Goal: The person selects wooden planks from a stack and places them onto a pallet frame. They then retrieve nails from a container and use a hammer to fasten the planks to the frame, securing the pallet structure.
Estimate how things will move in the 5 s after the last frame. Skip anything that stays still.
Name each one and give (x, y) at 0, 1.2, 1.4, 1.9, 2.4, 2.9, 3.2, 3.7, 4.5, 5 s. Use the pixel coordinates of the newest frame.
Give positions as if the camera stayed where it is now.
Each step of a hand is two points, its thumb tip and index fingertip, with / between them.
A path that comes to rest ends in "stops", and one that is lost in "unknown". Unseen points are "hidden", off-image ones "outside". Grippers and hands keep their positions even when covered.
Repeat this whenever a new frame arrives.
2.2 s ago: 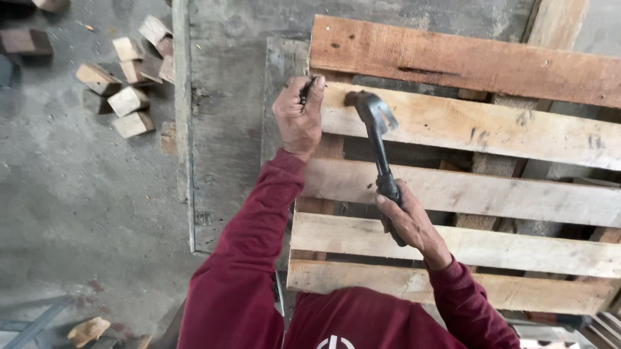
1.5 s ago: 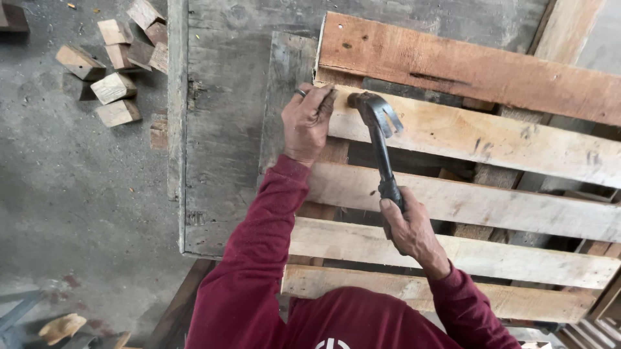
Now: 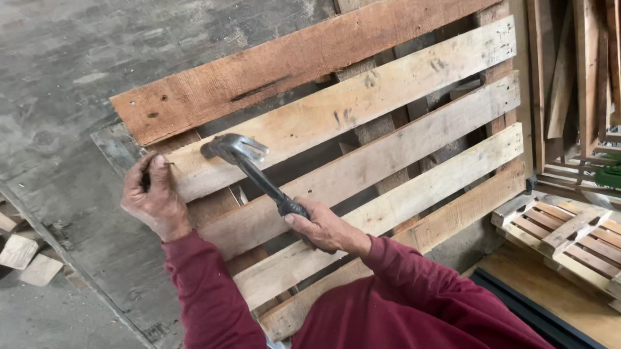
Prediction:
claw hammer with black handle: (260, 180) (269, 166) (416, 199) (447, 208) (346, 133) (272, 162) (267, 165) (269, 182) (258, 190) (249, 186)
bunch of dark nails: (147, 176) hidden hidden hidden hidden (161, 202) (170, 205) (169, 181) (180, 180) (145, 209)
left hand: (159, 156)/(150, 152) (157, 149)/(168, 154) (159, 147)/(168, 151) (168, 144)/(172, 148) (137, 157)/(158, 156) (140, 189)/(140, 183) (150, 187)/(154, 188) (163, 181)/(164, 175) (183, 170)/(174, 165) (139, 200)/(140, 196)
right hand: (287, 216)/(287, 218) (295, 208)/(293, 202) (341, 214)/(312, 201) (399, 205)/(353, 162) (291, 212)/(285, 190) (289, 210)/(289, 202) (289, 199)/(296, 197) (285, 214)/(288, 211) (281, 228)/(285, 221) (282, 228)/(285, 219)

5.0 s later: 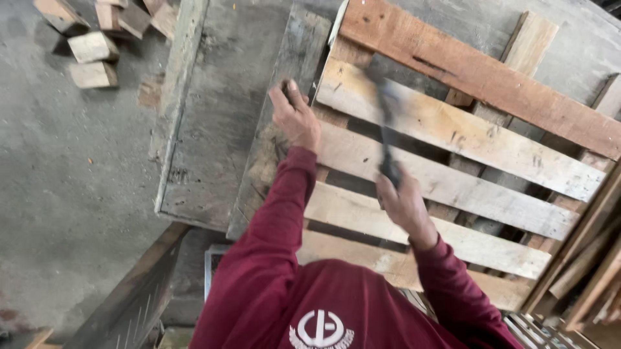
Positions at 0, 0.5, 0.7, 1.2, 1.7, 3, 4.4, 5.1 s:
claw hammer with black handle: (386, 134) (414, 135) (456, 119) (388, 134) (433, 108) (428, 67) (607, 115) (415, 54)
bunch of dark nails: (288, 94) (289, 92) (288, 89) (289, 93) (330, 72) (376, 7) outside (341, 3)
left hand: (294, 85)/(292, 83) (290, 87)/(285, 84) (290, 82)/(290, 81) (291, 82)/(289, 70) (325, 47)/(325, 49) (392, 8)/outside outside outside
right hand: (386, 181)/(385, 179) (398, 184)/(392, 175) (432, 187)/(420, 170) (383, 180)/(383, 180) (423, 163)/(417, 157) (426, 115)/(419, 120) (501, 97)/(496, 82) (421, 95)/(420, 101)

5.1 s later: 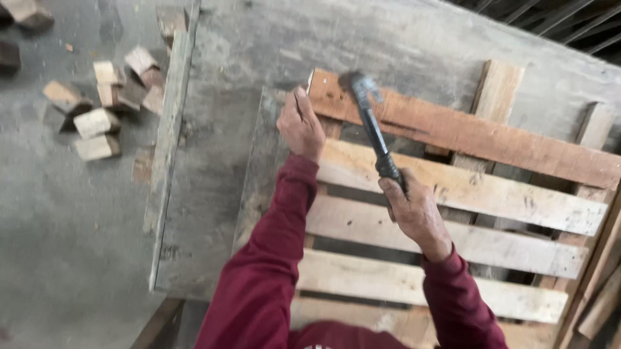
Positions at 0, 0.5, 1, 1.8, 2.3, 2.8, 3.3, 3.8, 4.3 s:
claw hammer with black handle: (375, 136) (393, 142) (383, 139) (363, 130) (363, 121) (369, 130) (360, 136) (358, 137) (371, 233)
bunch of dark nails: (299, 102) (314, 95) (316, 79) (290, 88) (273, 93) (277, 102) (280, 104) (282, 107) (269, 178)
left hand: (300, 84)/(299, 74) (321, 92)/(314, 91) (330, 73)/(324, 81) (326, 84)/(323, 82) (280, 89)/(278, 88) (282, 97)/(278, 93) (278, 96)/(278, 97) (281, 100)/(282, 102) (258, 168)/(259, 155)
right hand: (384, 175)/(387, 176) (397, 178)/(391, 179) (388, 184)/(384, 182) (378, 176)/(378, 175) (376, 172)/(378, 171) (379, 171)/(380, 176) (386, 157)/(384, 158) (377, 164)/(377, 164) (380, 266)/(379, 262)

